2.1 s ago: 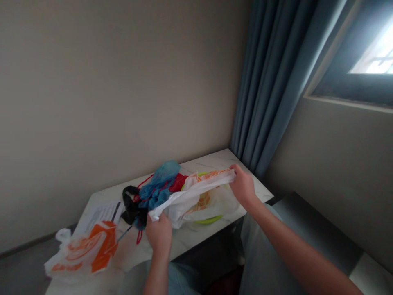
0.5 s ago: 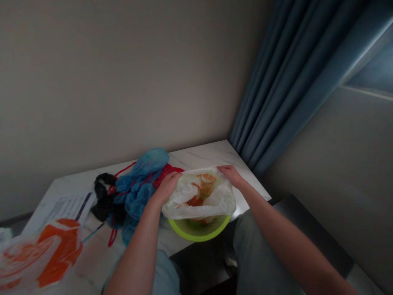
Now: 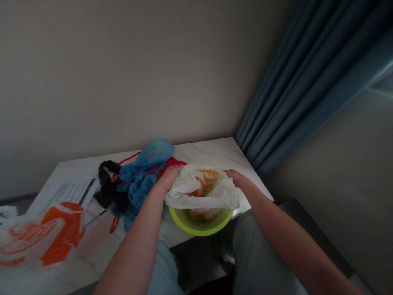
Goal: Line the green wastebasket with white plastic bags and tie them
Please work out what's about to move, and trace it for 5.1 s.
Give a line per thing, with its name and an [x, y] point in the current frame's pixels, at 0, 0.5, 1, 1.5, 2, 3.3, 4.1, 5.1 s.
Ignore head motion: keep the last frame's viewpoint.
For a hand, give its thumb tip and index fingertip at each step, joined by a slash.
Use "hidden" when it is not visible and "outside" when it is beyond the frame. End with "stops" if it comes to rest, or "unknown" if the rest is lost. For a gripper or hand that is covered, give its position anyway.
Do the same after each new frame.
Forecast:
white plastic bag with orange print: [201, 190] [201, 192] [203, 197] [201, 196] [202, 197] [201, 195] [199, 195] [196, 202]
green plastic wastebasket: [201, 204] [201, 204] [201, 204] [201, 204] [201, 204] [201, 204] [199, 203] [196, 210]
left hand: [186, 166]/[185, 169] [175, 174]/[176, 176] [168, 213]/[164, 202] [178, 227]/[161, 202] [180, 226]/[168, 211] [170, 221]/[171, 222] [165, 210]/[169, 213] [161, 218]/[162, 202]
right hand: [217, 178]/[218, 178] [229, 170]/[230, 173] [236, 213]/[238, 201] [230, 208]/[232, 201] [236, 209]/[242, 217] [229, 211]/[232, 214] [234, 194]/[223, 198] [228, 212]/[229, 219]

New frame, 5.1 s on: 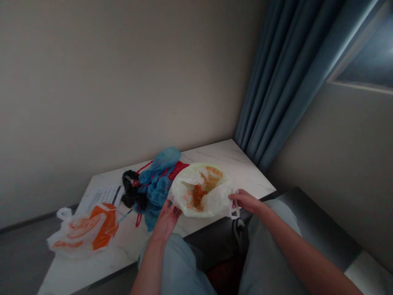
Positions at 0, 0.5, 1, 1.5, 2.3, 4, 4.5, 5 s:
left hand: [175, 204]/[175, 194] [173, 202]/[175, 196] [178, 206]/[178, 198] [172, 205]/[167, 204] [180, 206]/[181, 202] [179, 205]/[178, 203] [179, 206]/[178, 206] [180, 207]/[179, 207]
right hand: [228, 197]/[230, 203] [229, 201]/[229, 218] [226, 177]/[225, 180] [223, 178]/[220, 183] [219, 184]/[228, 186] [226, 178]/[225, 184] [222, 178]/[218, 183] [219, 182]/[220, 182]

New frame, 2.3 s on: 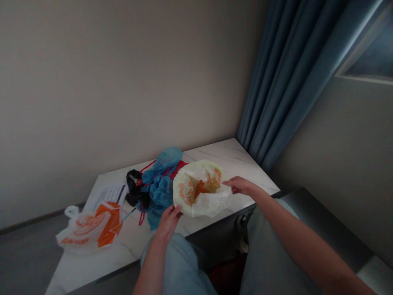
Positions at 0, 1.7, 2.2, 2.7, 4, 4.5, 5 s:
left hand: [181, 205]/[182, 202] [180, 205]/[180, 202] [180, 205]/[179, 206] [182, 207]/[181, 206] [163, 201]/[167, 199] [161, 203]/[162, 195] [166, 206]/[160, 195]
right hand: [221, 184]/[230, 186] [227, 177]/[226, 183] [223, 178]/[220, 183] [221, 182]/[222, 182] [232, 173]/[229, 177] [220, 179]/[220, 175] [223, 172]/[229, 177]

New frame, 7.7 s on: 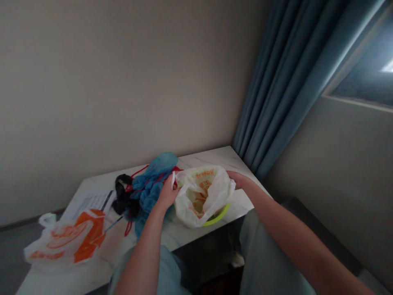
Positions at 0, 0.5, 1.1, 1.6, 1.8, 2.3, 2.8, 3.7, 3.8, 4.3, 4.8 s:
white plastic bag with orange print: [204, 194] [201, 197] [204, 197] [205, 196] [204, 194] [200, 193] [205, 185] [202, 187] [202, 186] [201, 192] [205, 193]
left hand: [184, 186]/[180, 173] [182, 187]/[177, 173] [182, 186]/[180, 171] [182, 184]/[180, 168] [182, 184]/[179, 169] [182, 179]/[171, 168] [180, 188]/[171, 172] [150, 177]/[150, 171] [156, 176]/[152, 168] [162, 175]/[161, 169] [189, 187]/[195, 184]
right hand: [219, 174]/[218, 174] [216, 176]/[217, 176] [218, 168]/[219, 170] [228, 182]/[231, 181] [232, 176]/[231, 175] [228, 177]/[230, 179] [244, 162]/[238, 158] [240, 161]/[243, 157] [239, 160]/[243, 154] [234, 160]/[232, 154] [211, 175]/[206, 179]

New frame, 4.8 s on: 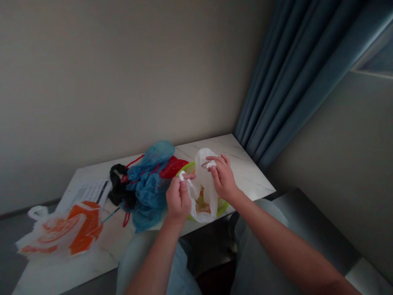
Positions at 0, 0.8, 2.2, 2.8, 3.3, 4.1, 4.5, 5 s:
white plastic bag with orange print: [203, 188] [206, 197] [204, 193] [205, 195] [202, 186] [201, 185] [198, 183] [202, 179]
left hand: [185, 183]/[192, 178] [202, 181]/[203, 170] [193, 176]/[196, 172] [200, 184]/[202, 181] [189, 175]/[192, 173] [195, 176]/[195, 172] [167, 169]/[163, 169] [179, 170]/[172, 169]
right hand: [211, 168]/[205, 172] [201, 179]/[196, 182] [210, 183]/[201, 175] [209, 178]/[201, 170] [205, 176]/[208, 175] [205, 173]/[208, 178] [223, 164]/[226, 171] [219, 164]/[220, 170]

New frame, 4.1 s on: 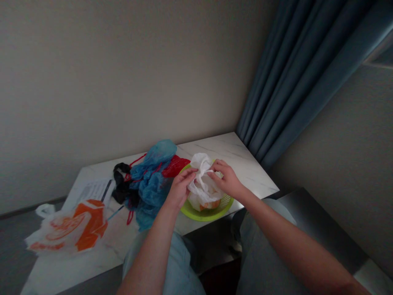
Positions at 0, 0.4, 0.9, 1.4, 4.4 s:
white plastic bag with orange print: [203, 184] [201, 183] [204, 178] [208, 193] outside
left hand: [197, 175]/[198, 171] [169, 168]/[165, 168] [181, 169]/[174, 168] [201, 175]/[199, 171] unknown
right hand: [208, 173]/[210, 177] [225, 163]/[229, 170] [222, 163]/[223, 169] [209, 178]/[203, 182] outside

